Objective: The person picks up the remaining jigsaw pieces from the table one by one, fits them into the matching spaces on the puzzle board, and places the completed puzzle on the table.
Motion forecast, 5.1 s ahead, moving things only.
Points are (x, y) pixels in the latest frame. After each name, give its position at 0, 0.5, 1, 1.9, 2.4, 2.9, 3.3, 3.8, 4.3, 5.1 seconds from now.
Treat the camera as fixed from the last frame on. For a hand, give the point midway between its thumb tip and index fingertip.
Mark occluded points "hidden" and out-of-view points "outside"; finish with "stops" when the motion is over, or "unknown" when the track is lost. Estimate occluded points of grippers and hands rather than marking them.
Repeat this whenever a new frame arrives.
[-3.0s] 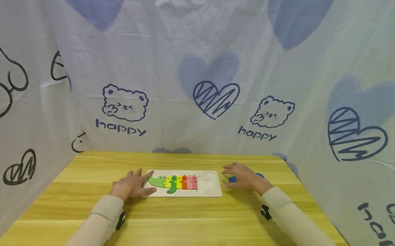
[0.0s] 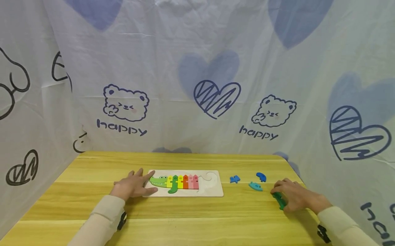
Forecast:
dark green crocodile leg puzzle piece: (280, 200) (275, 199) (269, 198) (248, 193) (237, 190) (226, 187) (220, 186) (214, 186) (210, 185) (203, 185)
right hand: (271, 198) (266, 197) (260, 195) (242, 187) (232, 185) (221, 183) (215, 183) (209, 183) (205, 182) (199, 182)

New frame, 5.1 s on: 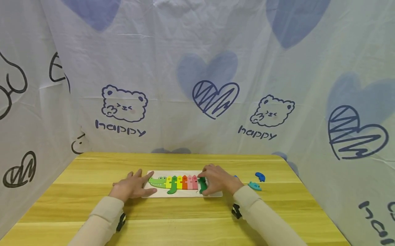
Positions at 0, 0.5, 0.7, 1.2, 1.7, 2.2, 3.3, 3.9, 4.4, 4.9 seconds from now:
right hand: (198, 182) (196, 183) (195, 183) (195, 183) (195, 183) (195, 183) (214, 170) (225, 173) (229, 176) (227, 177)

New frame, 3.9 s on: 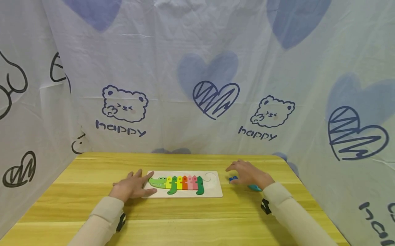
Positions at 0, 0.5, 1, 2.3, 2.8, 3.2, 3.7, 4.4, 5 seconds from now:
small blue jigsaw piece: (233, 180) (234, 180) (232, 180) (230, 183) (225, 182) (219, 181) (212, 181) (208, 181) (206, 182)
right hand: (225, 174) (229, 177) (227, 178) (224, 182) (219, 180) (214, 180) (207, 180) (203, 181) (201, 181)

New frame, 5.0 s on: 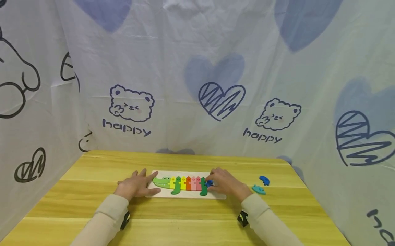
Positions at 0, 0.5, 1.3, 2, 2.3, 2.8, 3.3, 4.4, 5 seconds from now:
turquoise jigsaw piece: (259, 189) (259, 189) (259, 189) (259, 189) (259, 189) (259, 189) (258, 189) (256, 189) (251, 186)
right hand: (205, 182) (204, 183) (205, 183) (219, 181) (229, 181) (245, 183) (252, 187) (250, 186) (246, 182)

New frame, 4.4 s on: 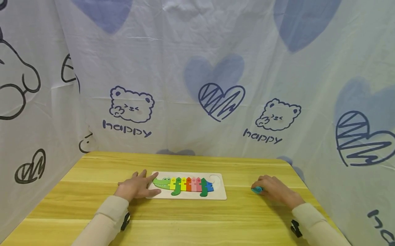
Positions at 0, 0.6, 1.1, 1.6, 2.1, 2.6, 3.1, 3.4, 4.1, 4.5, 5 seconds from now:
turquoise jigsaw piece: (257, 189) (252, 187) (241, 182) (227, 182) (219, 181) (216, 183) stops
right hand: (250, 187) (246, 183) (236, 178) (222, 178) (215, 179) (214, 179) stops

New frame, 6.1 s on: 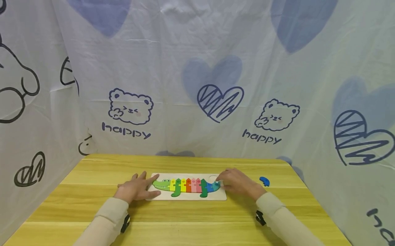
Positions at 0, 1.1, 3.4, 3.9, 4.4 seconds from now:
dark blue curved tail puzzle piece: (265, 181) (264, 179) (232, 175) (224, 176) (219, 174)
right hand: (217, 180) (255, 174) (226, 172) (218, 174) (213, 172)

